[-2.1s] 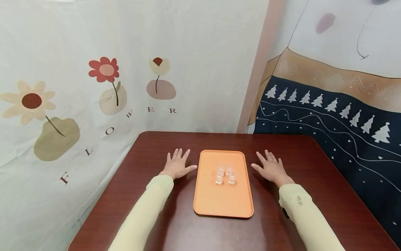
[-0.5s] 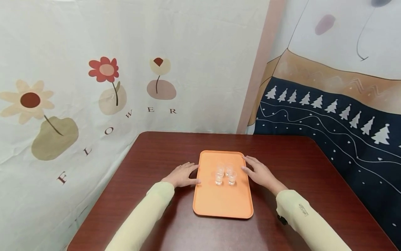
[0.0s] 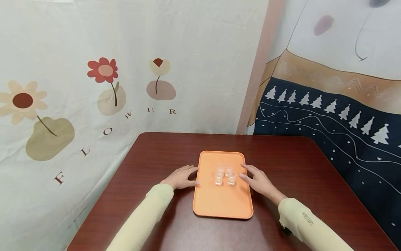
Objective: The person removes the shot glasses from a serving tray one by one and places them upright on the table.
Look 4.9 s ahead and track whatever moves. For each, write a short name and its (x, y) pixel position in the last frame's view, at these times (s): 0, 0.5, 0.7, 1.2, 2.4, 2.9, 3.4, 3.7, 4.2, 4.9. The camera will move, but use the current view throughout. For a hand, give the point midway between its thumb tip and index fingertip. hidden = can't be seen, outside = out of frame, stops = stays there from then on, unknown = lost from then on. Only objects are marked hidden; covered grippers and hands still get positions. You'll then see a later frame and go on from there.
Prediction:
clear shot glass: (231, 181) (231, 181) (231, 181) (232, 179) (243, 166) (251, 160) (258, 157) (260, 159) (260, 162) (259, 162)
right hand: (235, 170) (231, 176) (229, 178) (226, 177) (238, 164) (247, 160) (254, 157) (257, 157) (257, 161) (258, 157)

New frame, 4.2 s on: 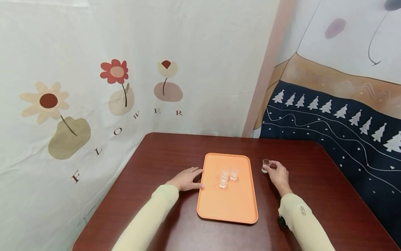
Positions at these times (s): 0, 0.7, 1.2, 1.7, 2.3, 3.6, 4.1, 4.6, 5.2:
clear shot glass: (234, 176) (234, 176) (234, 176) (234, 176) (234, 176) (235, 173) (241, 170) (251, 168) (264, 171)
right hand: (263, 165) (264, 160) (264, 153) (258, 150) (243, 156) (229, 173) (234, 168) (245, 167) (259, 169)

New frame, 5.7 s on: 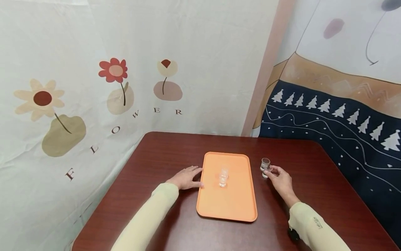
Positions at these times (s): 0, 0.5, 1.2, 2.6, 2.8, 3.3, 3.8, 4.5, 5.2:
clear shot glass: (222, 182) (222, 182) (222, 182) (222, 182) (222, 182) (222, 182) (223, 181) (226, 180) (236, 176)
right hand: (263, 170) (261, 170) (266, 158) (231, 169) (228, 172) (221, 178) (218, 179) (219, 178) (230, 175)

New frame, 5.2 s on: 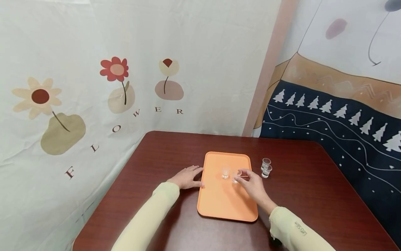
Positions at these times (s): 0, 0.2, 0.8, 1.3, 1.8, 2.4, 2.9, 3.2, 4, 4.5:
clear shot glass: (237, 176) (241, 176) (255, 176) (265, 178) (269, 179) stops
right hand: (231, 176) (235, 174) (250, 175) (260, 177) (264, 178) (266, 175) (268, 170) (269, 164) (244, 162) (228, 168)

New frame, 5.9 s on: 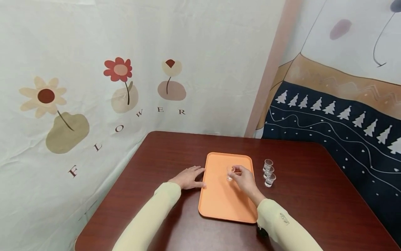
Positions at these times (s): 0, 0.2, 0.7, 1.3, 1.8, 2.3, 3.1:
clear shot glass: (231, 174) (233, 175) (244, 176) (258, 184) (266, 191) (271, 189) (271, 188)
right hand: (225, 171) (228, 170) (239, 174) (253, 183) (261, 188) (267, 187) (268, 186)

